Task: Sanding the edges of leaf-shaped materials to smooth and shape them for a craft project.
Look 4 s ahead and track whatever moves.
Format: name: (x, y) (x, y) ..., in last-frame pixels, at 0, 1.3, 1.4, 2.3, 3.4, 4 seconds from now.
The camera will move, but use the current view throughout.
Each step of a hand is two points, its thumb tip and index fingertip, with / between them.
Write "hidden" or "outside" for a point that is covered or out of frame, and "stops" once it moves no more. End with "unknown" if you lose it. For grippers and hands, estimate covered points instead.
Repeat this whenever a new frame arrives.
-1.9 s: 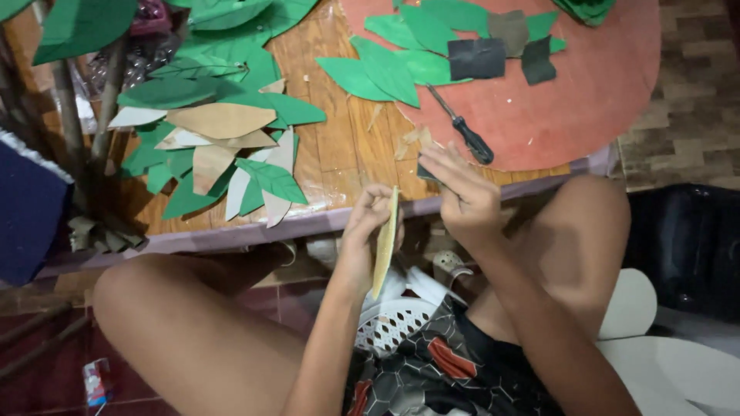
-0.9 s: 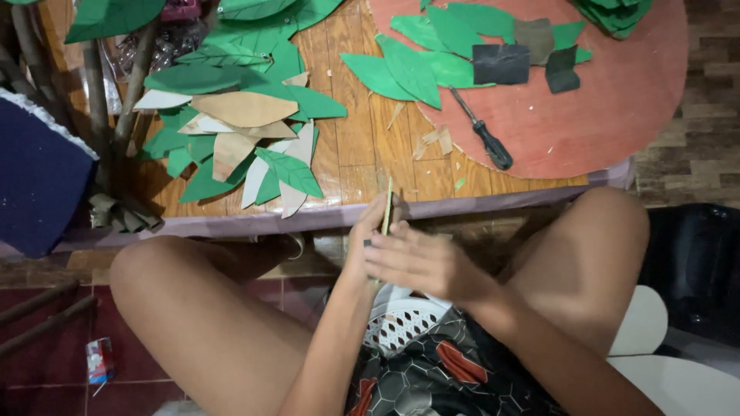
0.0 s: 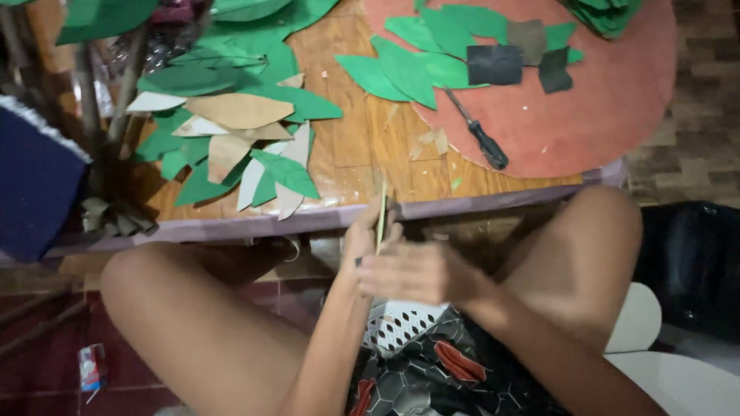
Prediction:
gold glitter and green leaf cutout: (380, 225) (382, 234) (375, 234) (378, 239) (376, 194) (377, 202)
small dark sandpaper piece: (361, 263) hidden hidden hidden (421, 178) (416, 184)
left hand: (374, 198)/(387, 207) (376, 206)/(389, 211) (377, 204)/(390, 210) (381, 200)/(387, 214) (376, 192)/(350, 178) (389, 204)/(376, 168)
right hand: (376, 284)/(359, 289) (387, 223)/(383, 212) (380, 223)/(372, 215) (379, 215)/(392, 222) (423, 185)/(416, 160) (413, 196)/(417, 170)

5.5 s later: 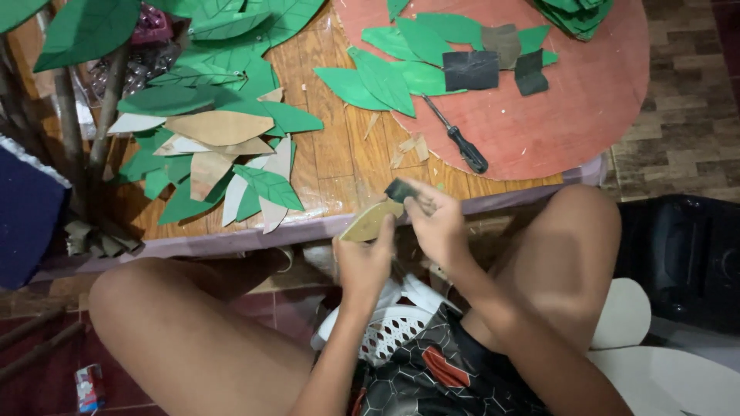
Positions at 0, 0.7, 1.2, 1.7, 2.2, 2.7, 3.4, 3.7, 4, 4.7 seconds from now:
gold glitter and green leaf cutout: (370, 222) (371, 231) (353, 224) (360, 227) (363, 232) (176, 127) (182, 127) stops
small dark sandpaper piece: (401, 192) (405, 202) (404, 215) (403, 210) (401, 203) (517, 148) (485, 155) (478, 158) (485, 160) (535, 190)
gold glitter and green leaf cutout: (384, 81) (384, 81) (384, 81) (384, 81) (384, 81) (384, 81) (384, 81) (377, 98) (386, 84) (351, 98)
left hand: (397, 217)/(390, 212) (400, 227)/(395, 218) (387, 217)/(379, 208) (393, 222)/(385, 213) (397, 226)/(392, 219) (233, 126)/(259, 167) (388, 107)/(341, 77) (372, 116)/(355, 67) (393, 108)/(369, 76) (325, 132)/(312, 95)
right hand: (405, 203)/(403, 178) (405, 213)/(402, 188) (400, 223)/(396, 201) (406, 223)/(401, 201) (403, 215)/(398, 196) (516, 160)/(523, 141) (479, 167)/(490, 142) (476, 163)/(480, 146) (482, 165)/(489, 152) (528, 191)/(538, 179)

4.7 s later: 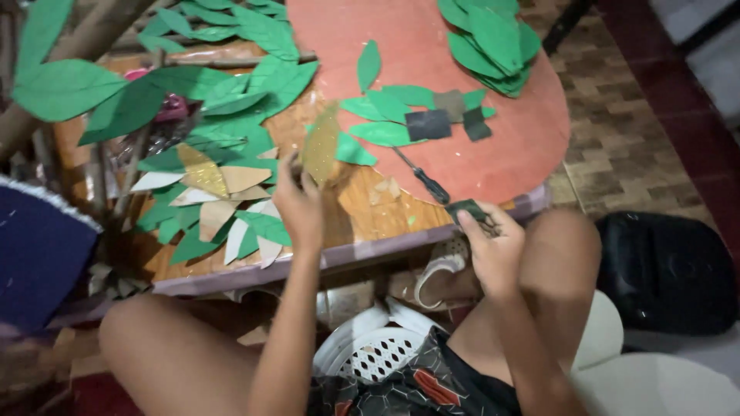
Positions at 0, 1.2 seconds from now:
small dark sandpaper piece: (466, 213) (388, 210)
gold glitter and green leaf cutout: (320, 147) (322, 234)
left hand: (307, 178)/(296, 150) (319, 258)/(325, 246)
right hand: (461, 213)/(467, 204) (384, 212)/(389, 188)

